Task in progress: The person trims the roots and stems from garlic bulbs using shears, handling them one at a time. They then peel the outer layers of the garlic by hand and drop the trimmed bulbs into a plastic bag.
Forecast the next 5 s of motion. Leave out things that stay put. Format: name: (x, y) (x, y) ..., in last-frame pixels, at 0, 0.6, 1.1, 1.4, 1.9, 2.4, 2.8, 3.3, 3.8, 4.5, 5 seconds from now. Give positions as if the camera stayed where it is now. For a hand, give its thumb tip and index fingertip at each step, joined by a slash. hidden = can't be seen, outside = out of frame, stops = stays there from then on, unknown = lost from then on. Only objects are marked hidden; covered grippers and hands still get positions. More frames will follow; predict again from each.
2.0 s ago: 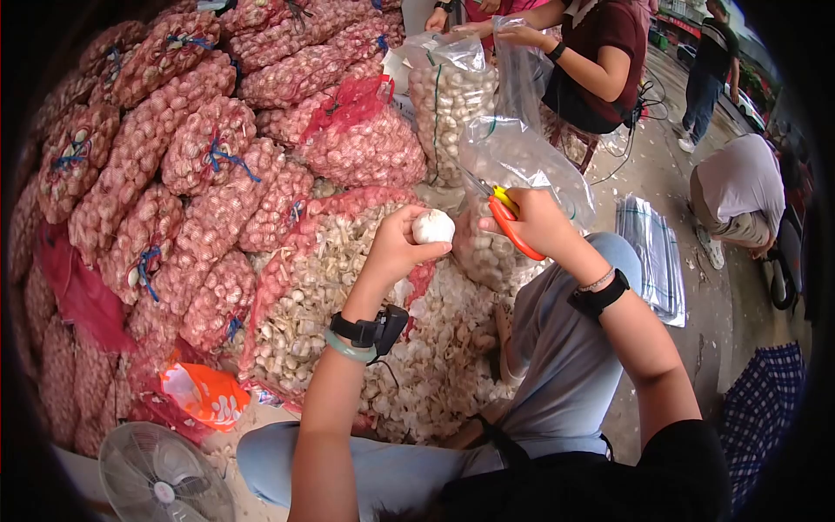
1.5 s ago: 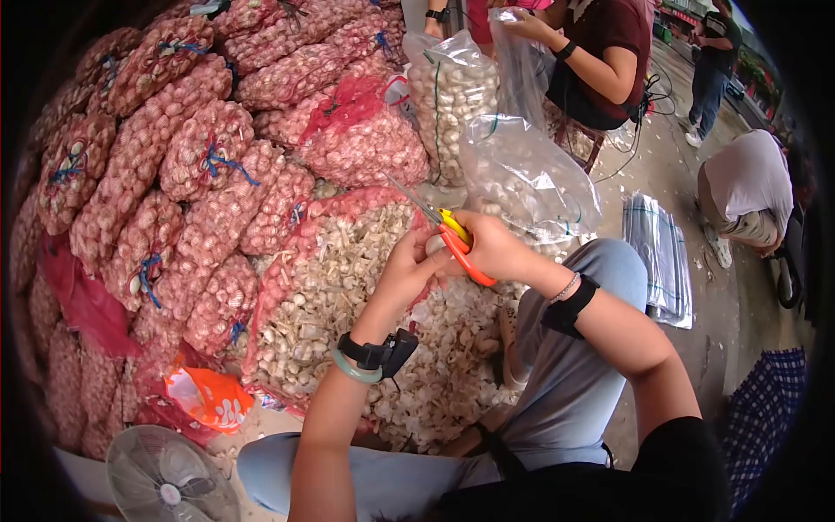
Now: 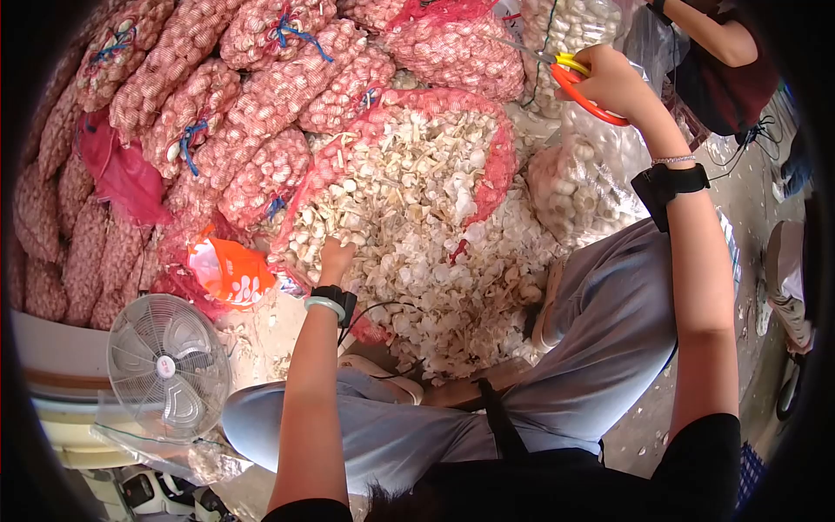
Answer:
shears with orange and yellow handles: (569, 72) (503, 109) (487, 122) (481, 125) (488, 123) (484, 118) (491, 121) (489, 130) stops
pinkish-white garlic bulb: hidden hidden hidden hidden hidden hidden hidden (323, 272) (331, 286) (307, 246) (320, 260)
left hand: (352, 243)/(338, 242) (335, 239)/(325, 237) (308, 247)/(305, 244) (308, 253)/(304, 249) (282, 202)/(285, 207) (346, 122)/(334, 130) (393, 261)/(367, 267) (337, 344)/(328, 331) (362, 354)/(339, 366) (323, 310)/(314, 279) (366, 307)/(344, 295)
right hand: (561, 85)/(578, 71) (507, 122)/(514, 104) (493, 130)/(498, 115) (488, 133)/(493, 117) (491, 136)/(503, 118) (491, 125)/(501, 113) (494, 134)/(508, 120) (492, 142)/(501, 125) (496, 137)/(505, 128) (489, 151)/(503, 133) (496, 141)/(506, 131)

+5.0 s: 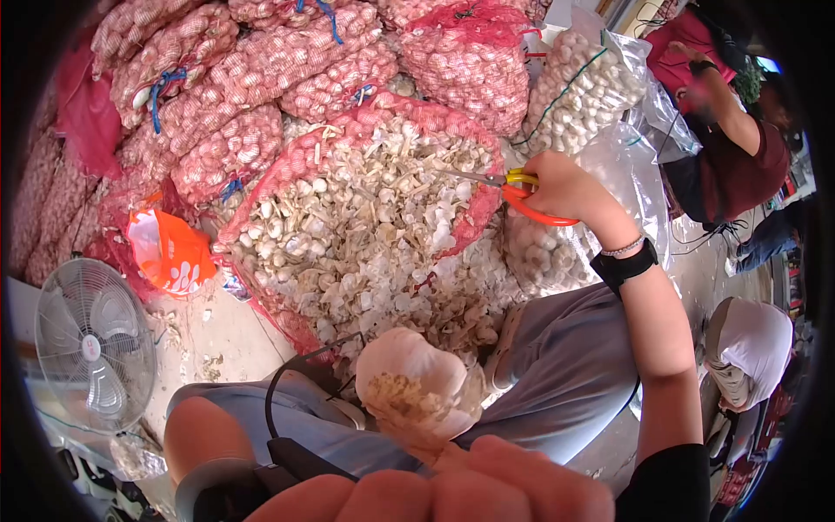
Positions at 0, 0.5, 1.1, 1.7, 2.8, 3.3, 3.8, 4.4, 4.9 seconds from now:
shears with orange and yellow handles: (514, 185) (506, 192) (491, 205) (523, 179) (521, 169) (522, 173) (526, 182) stops
pinkish-white garlic bulb: (415, 384) (425, 317) (431, 272) (481, 216) (481, 208) (479, 207) (485, 215) stops

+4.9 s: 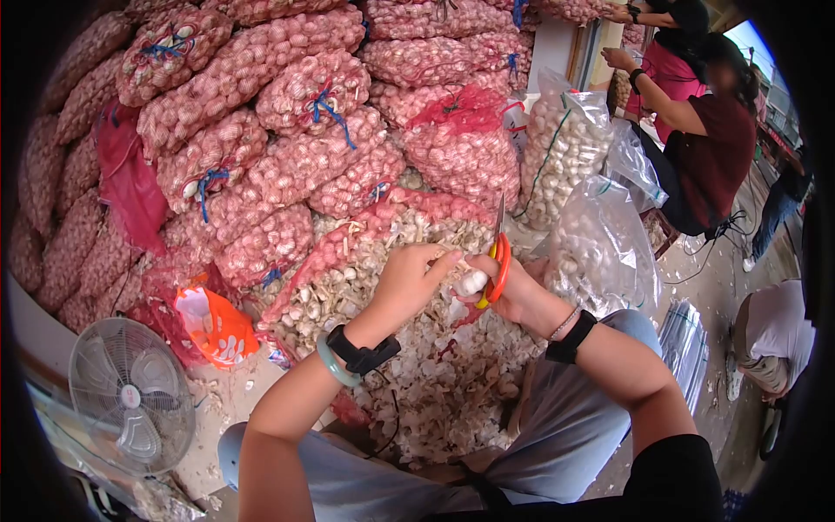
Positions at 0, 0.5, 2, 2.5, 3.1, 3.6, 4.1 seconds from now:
shears with orange and yellow handles: (498, 253) (497, 258) (487, 258) stops
pinkish-white garlic bulb: (471, 281) (469, 285) (463, 292) stops
left hand: (456, 256)/(449, 256) (457, 260)/(447, 264) (449, 281)/(448, 271) (446, 277)/(450, 268) (444, 281)/(444, 273) (435, 275)/(435, 263) (430, 273)/(428, 262)
right hand: (469, 257)/(465, 265) (468, 263)/(462, 268) (461, 267)/(454, 275) stops

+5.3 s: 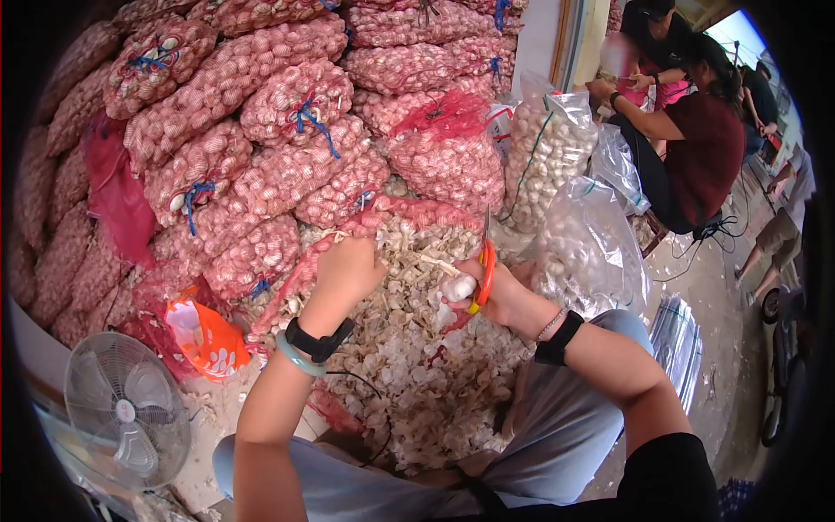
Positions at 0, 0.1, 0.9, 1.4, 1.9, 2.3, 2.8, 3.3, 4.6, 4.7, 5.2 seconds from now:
shears with orange and yellow handles: (485, 261) (487, 258) (487, 259) (483, 261) (475, 262) (470, 266) (460, 261) (472, 251) (481, 240) (485, 233) (447, 268)
pinkish-white garlic bulb: (458, 287) (459, 288) (457, 285) (453, 288) (447, 291) (444, 295) (439, 289) (446, 276) (391, 256) (391, 255) (379, 243)
left hand: (373, 262)/(365, 261) (369, 265)/(361, 264) (401, 283)/(395, 259) (427, 269)/(416, 270) (434, 271)/(431, 270) (438, 277)/(435, 275) (426, 279)/(429, 273) (441, 277)/(438, 252) (405, 277)/(396, 242) (403, 277)/(396, 240) (388, 258)/(378, 221)
right hand: (457, 263)/(449, 270) (458, 262)/(452, 269) (458, 259)/(452, 266) (454, 263)/(444, 270) (449, 265)/(437, 276) (443, 270)/(432, 282) (441, 262)/(423, 278) (449, 252)/(427, 257) (460, 228)/(464, 255) (464, 226)/(469, 250) (427, 294)/(462, 273)

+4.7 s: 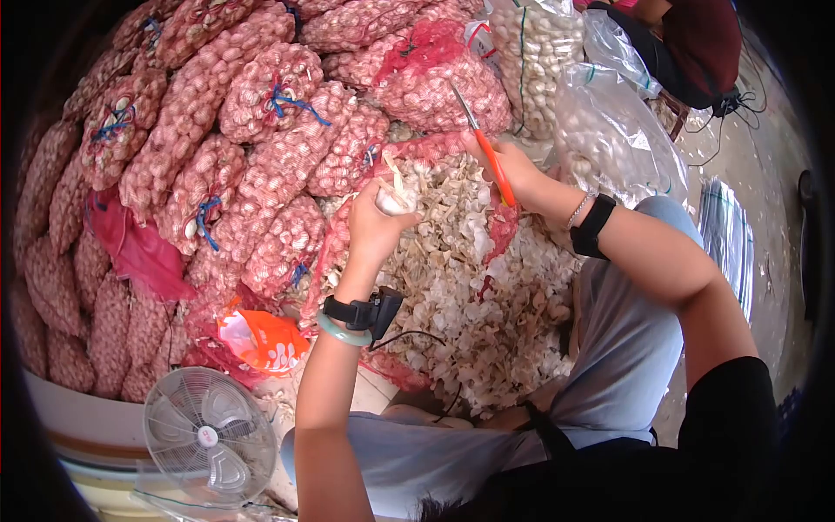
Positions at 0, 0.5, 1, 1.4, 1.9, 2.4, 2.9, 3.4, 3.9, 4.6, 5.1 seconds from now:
shears with orange and yellow handles: (484, 146) (455, 194) (456, 188) (454, 197) (457, 196) (464, 183) (485, 177) (463, 215) (453, 232) (461, 237) (457, 238)
pinkish-white garlic bulb: (395, 200) (379, 191) (382, 195) (390, 199) (390, 203) (383, 193) (408, 178) (398, 236) (390, 244) (397, 246) (406, 252)
left hand: (414, 217)/(396, 183) (393, 203)/(370, 170) (398, 209)/(379, 172) (406, 217)/(394, 172) (404, 227)/(401, 179) (396, 202)/(386, 177) (404, 181)/(407, 164) (369, 226)/(396, 223) (366, 232)/(391, 228) (374, 234)/(402, 230) (386, 236)/(412, 233)
right hand: (457, 145)/(476, 170) (440, 228)/(475, 196) (438, 212)/(471, 198) (442, 230)/(468, 198) (445, 222)/(468, 200) (454, 218)/(474, 168) (470, 211)/(496, 161) (457, 251)/(473, 203) (457, 259)/(457, 216) (461, 261)/(473, 223) (461, 257)/(468, 224)

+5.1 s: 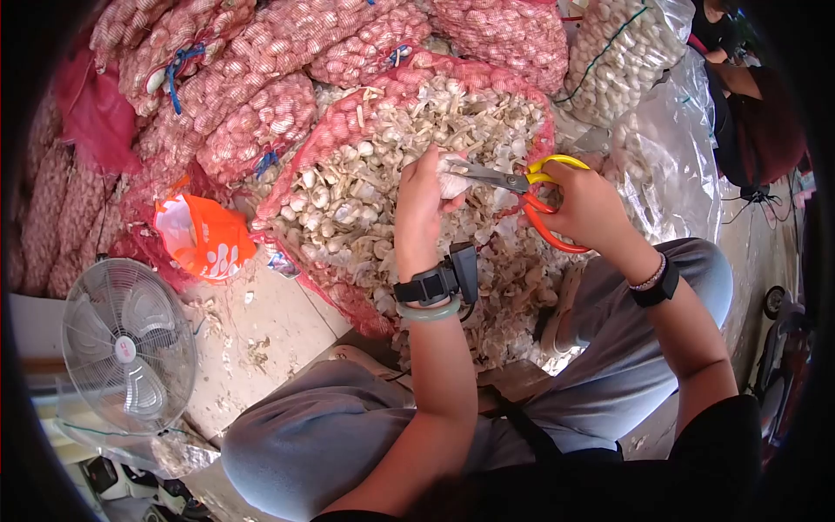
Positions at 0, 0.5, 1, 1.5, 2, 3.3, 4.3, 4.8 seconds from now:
shears with orange and yellow handles: (527, 187) (528, 190) (535, 190) (537, 191) (539, 179) (533, 202) (524, 163) (522, 172)
pinkish-white garlic bulb: (450, 176) (454, 175) (443, 164) (454, 163) (464, 148) (459, 153) (435, 138) (433, 136)
left hand: (432, 146)/(465, 156) (432, 150)/(463, 156) (414, 140)/(442, 146) (431, 136)/(458, 144) (440, 123)/(467, 130) (440, 128)/(462, 138) (405, 121)/(431, 120) (401, 120)/(424, 119)
right hand: (528, 212)/(544, 176) (523, 223)/(545, 186) (522, 231)/(557, 176) (533, 215)/(556, 184) (533, 207)/(562, 163) (517, 216)/(542, 218) (512, 196)/(545, 150) (507, 202)/(537, 169)

